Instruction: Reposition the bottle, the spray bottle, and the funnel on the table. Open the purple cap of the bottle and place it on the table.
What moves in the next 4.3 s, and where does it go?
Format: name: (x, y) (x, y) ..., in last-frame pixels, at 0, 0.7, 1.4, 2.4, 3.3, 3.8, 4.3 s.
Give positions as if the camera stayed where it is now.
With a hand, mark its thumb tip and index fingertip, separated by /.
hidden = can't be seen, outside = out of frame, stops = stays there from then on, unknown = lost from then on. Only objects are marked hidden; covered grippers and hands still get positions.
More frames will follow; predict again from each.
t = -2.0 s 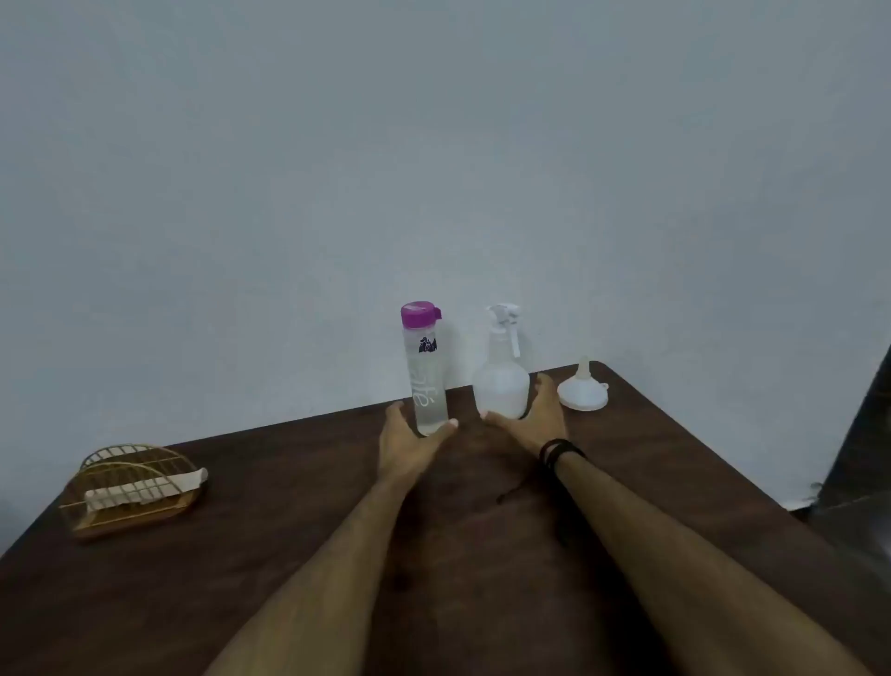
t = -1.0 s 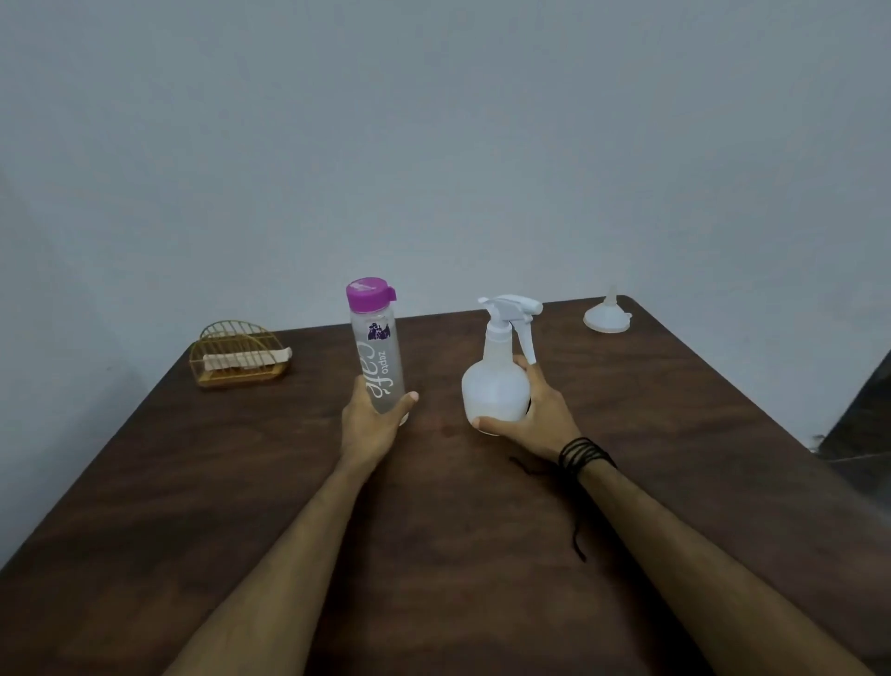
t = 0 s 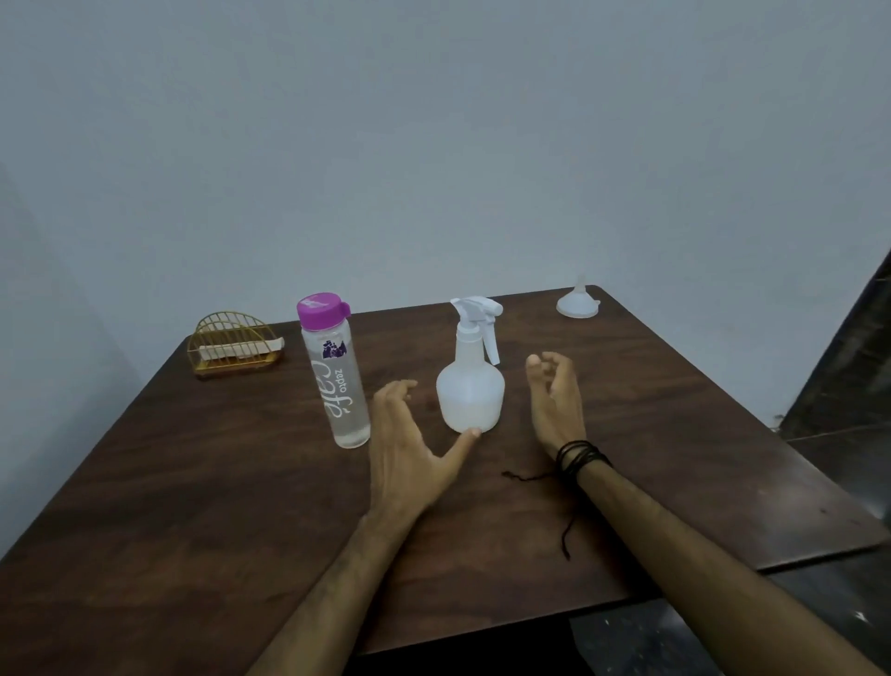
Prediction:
white spray bottle body: (471, 392) (473, 368) (471, 371) (463, 399) stops
white plastic funnel: (578, 302) (576, 302) (551, 342) (558, 393) stops
left hand: (475, 427)/(410, 381) (502, 387)/(460, 344) (500, 391)/(453, 343) (441, 406)/(411, 387) (327, 320)/(343, 287) (352, 317)/(288, 318) (331, 323)/(309, 263)
right hand: (528, 356)/(542, 353) (550, 312)/(592, 301) (540, 355)/(558, 332) (507, 414)/(515, 409) (326, 426)/(351, 378) (323, 435)/(346, 387) (326, 436)/(348, 383)

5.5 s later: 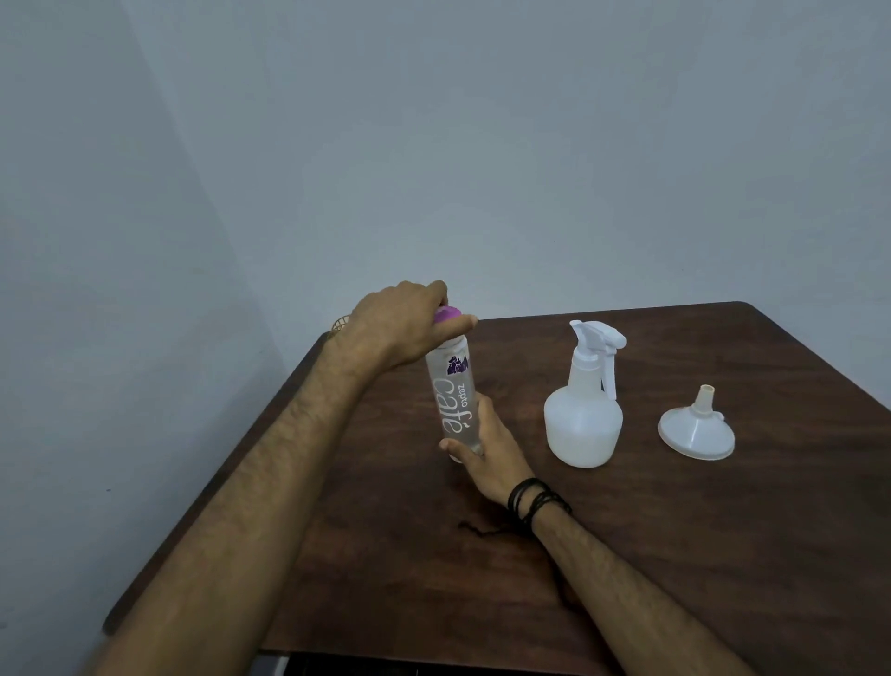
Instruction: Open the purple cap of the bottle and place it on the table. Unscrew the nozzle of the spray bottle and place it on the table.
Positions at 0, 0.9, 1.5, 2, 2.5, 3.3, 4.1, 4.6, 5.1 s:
purple bottle cap: (447, 315) (383, 364) (371, 467) stops
left hand: (470, 315)/(434, 310) (404, 359)/(397, 344) (392, 452)/(371, 419) (554, 394)/(539, 370) (588, 352)/(599, 323) (589, 353)/(567, 342) (602, 365)/(573, 350) (577, 362)/(567, 345) (582, 364)/(580, 355)
right hand: (441, 440)/(463, 394) (441, 441)/(465, 397) (449, 443)/(478, 396) (606, 421)/(613, 451) (547, 435)/(595, 380) (545, 439)/(584, 382) stops

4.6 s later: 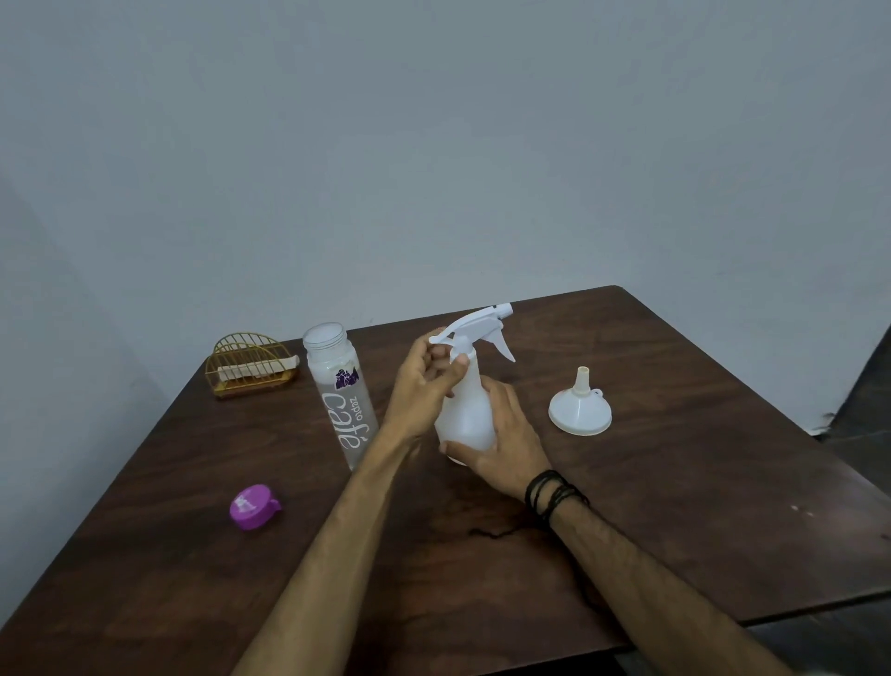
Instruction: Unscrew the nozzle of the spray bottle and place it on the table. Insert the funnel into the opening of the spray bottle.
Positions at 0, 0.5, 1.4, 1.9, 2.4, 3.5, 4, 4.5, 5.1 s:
white spray nozzle with tube: (473, 326) (474, 326) (455, 259) (392, 61) (157, 92) (239, 453) (239, 462) stops
white plastic funnel: (579, 407) (579, 407) (579, 407) (579, 407) (579, 407) (579, 407) (579, 407) (579, 407) (547, 404)
left hand: (464, 360)/(455, 344) (468, 362)/(467, 353) (470, 286)/(438, 281) (407, 102)/(371, 91) (183, 132)/(152, 141) (239, 460)/(205, 481) (347, 425)/(317, 365) (396, 419)/(314, 410) (495, 409)/(431, 374)
right hand: (441, 443)/(472, 380) (440, 445)/(473, 380) (440, 442)/(472, 374) (436, 444)/(468, 374) (409, 448)/(466, 359) (380, 493)/(383, 421) (418, 461)/(426, 423) (553, 384)/(565, 353) (560, 428)/(568, 388)

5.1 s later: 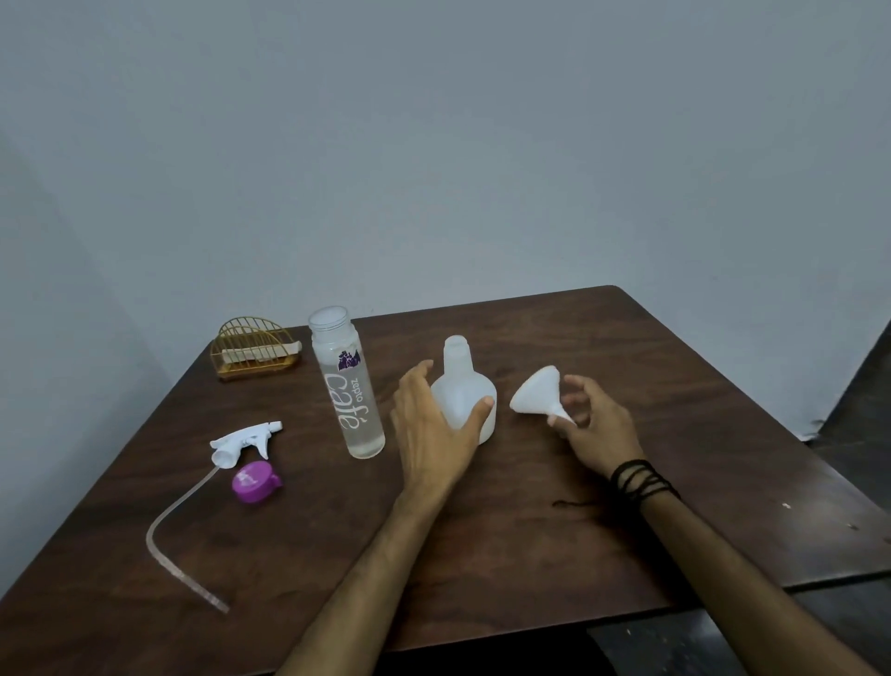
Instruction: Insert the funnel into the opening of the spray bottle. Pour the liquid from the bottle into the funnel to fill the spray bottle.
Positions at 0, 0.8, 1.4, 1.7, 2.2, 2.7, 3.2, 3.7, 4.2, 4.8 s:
clear bottle with cafe print: (349, 387) (349, 387) (349, 387) (349, 387) (349, 387) (349, 387) (358, 384) (454, 372) (495, 375) (473, 355)
white spray bottle body: (464, 396) (466, 395) (467, 395) (473, 410) (444, 440) (356, 462) (352, 462) (409, 430) stops
white plastic funnel: (540, 396) (488, 296) (462, 314) (458, 322) (414, 352) (300, 379) (301, 374) (372, 346) (384, 342) (382, 342)
left hand: (490, 398)/(429, 363) (484, 394)/(456, 367) (485, 394)/(455, 367) (474, 372)/(449, 349) (429, 381)/(424, 372) (325, 405)/(308, 386) (312, 403)/(312, 400) (379, 375)/(379, 373) (435, 356)/(341, 314) (420, 342)/(352, 310)
right hand: (551, 419)/(561, 381) (463, 333)/(506, 270) (453, 349)/(470, 299) (449, 365)/(467, 297) (431, 381)/(462, 308) (355, 414)/(384, 361) (328, 408)/(357, 362) (431, 392)/(454, 350) (471, 393)/(495, 349) (452, 379)/(477, 339)

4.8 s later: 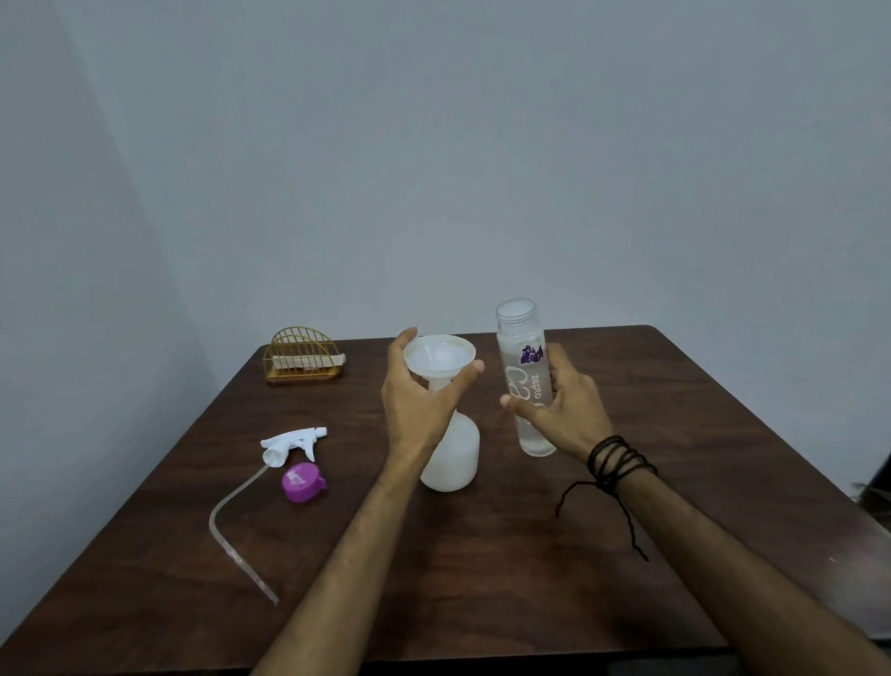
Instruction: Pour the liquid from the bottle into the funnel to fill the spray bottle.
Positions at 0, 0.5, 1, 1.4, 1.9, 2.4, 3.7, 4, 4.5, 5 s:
clear bottle with cafe print: (526, 378) (517, 347) (514, 337) (523, 331) (526, 322) (529, 320) (533, 317) stops
right hand: (502, 399)/(528, 363) (508, 381)/(522, 332) (519, 364)/(518, 313) (530, 357)/(520, 305) (540, 347)/(520, 298) (546, 342)/(522, 298) (553, 332)/(528, 288) (555, 331)/(528, 287) stops

